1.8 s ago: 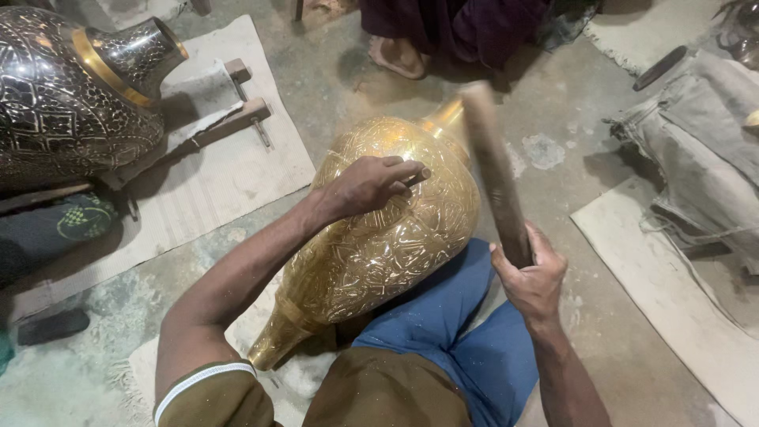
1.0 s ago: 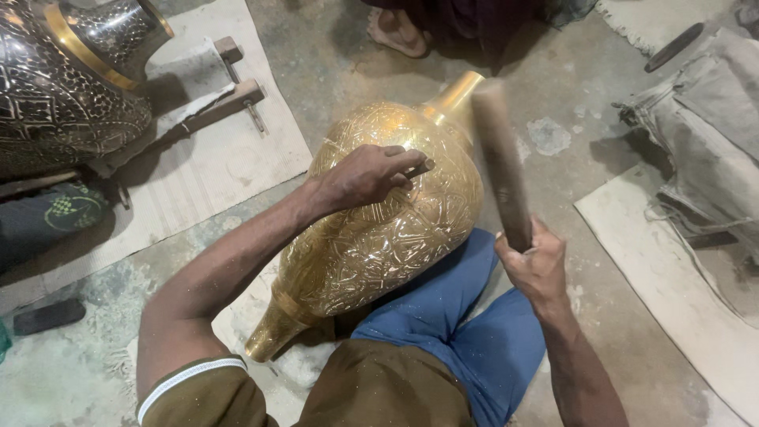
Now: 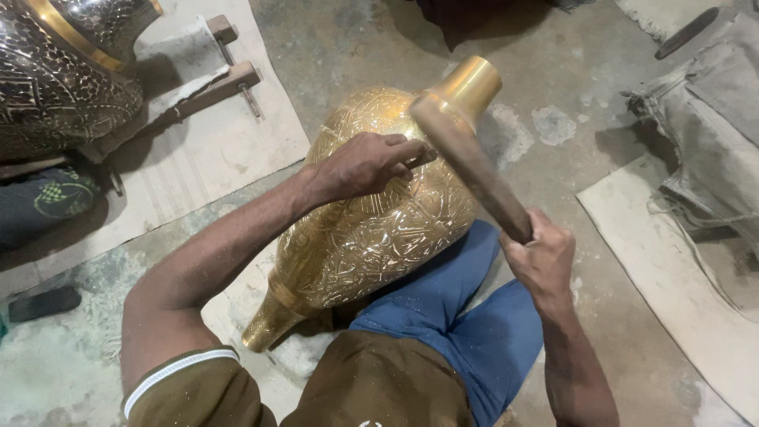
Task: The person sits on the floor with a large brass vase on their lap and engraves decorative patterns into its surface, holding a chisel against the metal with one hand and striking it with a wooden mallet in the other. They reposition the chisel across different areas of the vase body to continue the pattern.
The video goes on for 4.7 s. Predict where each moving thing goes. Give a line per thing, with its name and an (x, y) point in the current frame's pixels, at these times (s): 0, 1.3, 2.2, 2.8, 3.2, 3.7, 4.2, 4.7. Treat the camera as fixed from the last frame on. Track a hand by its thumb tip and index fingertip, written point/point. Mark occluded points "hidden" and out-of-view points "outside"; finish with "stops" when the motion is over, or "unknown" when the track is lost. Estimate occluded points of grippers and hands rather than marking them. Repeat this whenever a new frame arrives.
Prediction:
wooden mallet stick: (474, 172) (542, 158) (470, 172) (476, 162) (457, 165) (453, 167) (463, 160) (479, 173)

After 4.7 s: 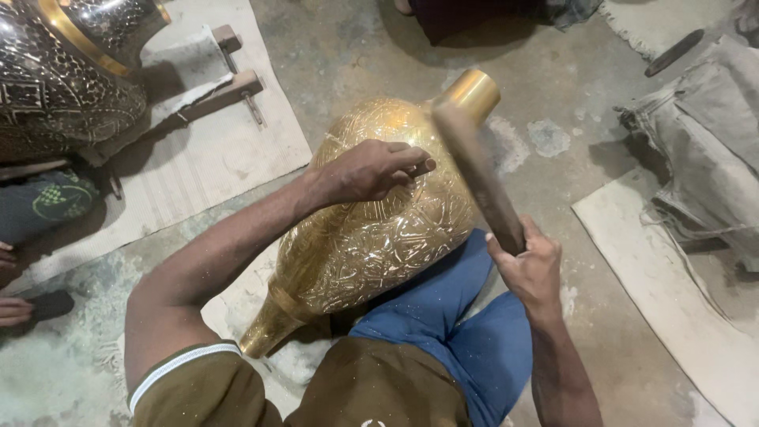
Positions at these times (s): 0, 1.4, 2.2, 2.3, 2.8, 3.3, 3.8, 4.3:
wooden mallet stick: (480, 180) (503, 136) (489, 118) (478, 125) (468, 143) (464, 137) (465, 132) (466, 123)
small metal chisel: (421, 170) (424, 139) (423, 136) (425, 136) (421, 140) stops
left hand: (426, 182)/(445, 165) (429, 143)/(434, 136) (426, 149)/(436, 123) (426, 149)/(434, 122) (425, 146)/(429, 131) (421, 150)/(431, 127) (417, 147)/(427, 130) (416, 154)/(429, 131)
right hand: (491, 238)/(508, 223) (508, 222)/(524, 207) (528, 185)/(541, 159) (529, 202)/(542, 170) (530, 203)/(534, 173) (518, 195)/(523, 163) (525, 189)/(533, 160) (520, 185)/(531, 155)

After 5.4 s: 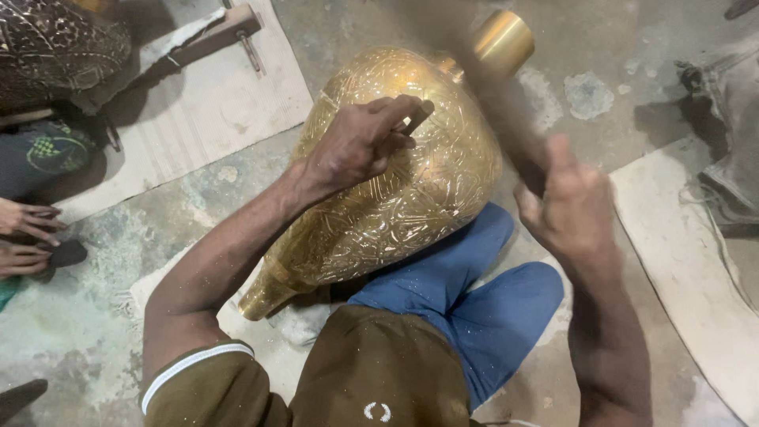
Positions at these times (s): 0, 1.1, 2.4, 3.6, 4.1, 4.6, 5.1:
wooden mallet stick: (486, 89) (448, 108) (568, 99) (492, 102) (527, 92) (490, 105) (505, 92)
small metal chisel: (416, 120) (409, 123) (440, 104) (458, 106) stops
left hand: (419, 133)/(430, 106) (407, 132)/(415, 115) (441, 126)/(444, 102) (453, 122)/(467, 100) (456, 116)/(462, 106) (454, 123)/(467, 100) (452, 120)/(457, 111)
right hand: (523, 181)/(546, 145) (519, 178)/(527, 146) (536, 183)/(560, 170) (542, 175)/(553, 145) (547, 162)/(557, 128) (540, 175)/(554, 150) (542, 165)/(555, 147)

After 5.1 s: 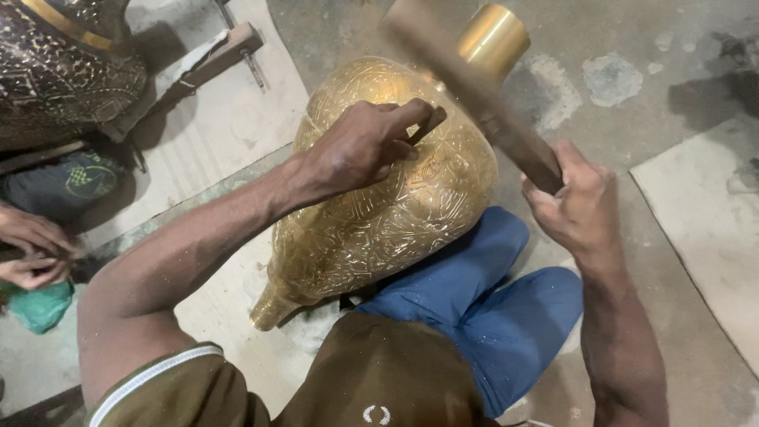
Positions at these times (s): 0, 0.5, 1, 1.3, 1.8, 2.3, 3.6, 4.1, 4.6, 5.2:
wooden mallet stick: (480, 101) (547, 91) (475, 103) (471, 113) (482, 101) (525, 102) (452, 123) (454, 116) (532, 126) (508, 127)
small metal chisel: (426, 128) (424, 129) (422, 131) (421, 130) (420, 133) (419, 132) (411, 139) (413, 136) (423, 115) (444, 134)
left hand: (418, 139)/(423, 128) (417, 145)/(422, 133) (407, 140)/(421, 128) (409, 138)/(429, 120) (403, 144)/(420, 126) (402, 142)/(420, 134) (397, 151)/(415, 128) (393, 146)/(411, 133) (419, 138)/(418, 119) (435, 144)/(441, 133)
right hand: (526, 177)/(539, 157) (520, 172)/(545, 134) (521, 184)/(535, 162) (522, 182)/(530, 156) (528, 180)/(543, 157) (522, 175)/(546, 152) (517, 192)/(525, 164) (525, 186)/(526, 151) (521, 214)/(543, 191) (539, 213)/(559, 166)

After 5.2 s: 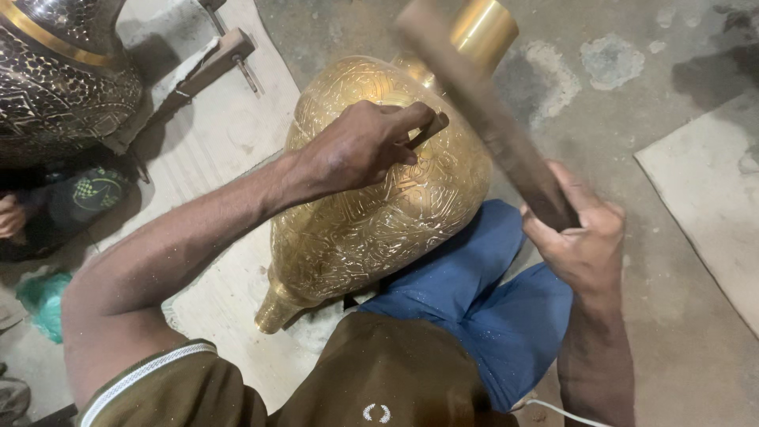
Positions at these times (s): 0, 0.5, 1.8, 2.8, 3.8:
wooden mallet stick: (492, 122) (517, 111) (464, 120) (489, 104) (465, 123)
right hand: (528, 209)/(546, 159) (522, 199)/(551, 149) (511, 207)/(519, 160) (510, 191)/(535, 148) (513, 206)/(523, 158)

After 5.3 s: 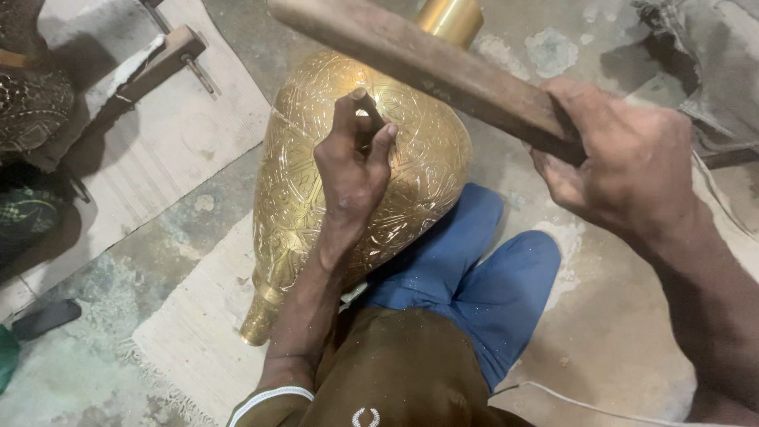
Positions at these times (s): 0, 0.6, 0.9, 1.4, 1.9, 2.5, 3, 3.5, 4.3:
wooden mallet stick: (445, 75) (440, 112) (434, 84) (435, 76) (455, 103) (431, 74) (439, 62) (430, 73) (462, 103)
right hand: (537, 147)/(550, 92) (555, 135)/(552, 109) (551, 139)/(558, 88) (548, 148)/(562, 92) (587, 140)/(585, 111) (552, 129)/(559, 85) (553, 120)/(563, 74) (556, 118)/(560, 79) (558, 116)/(562, 86)

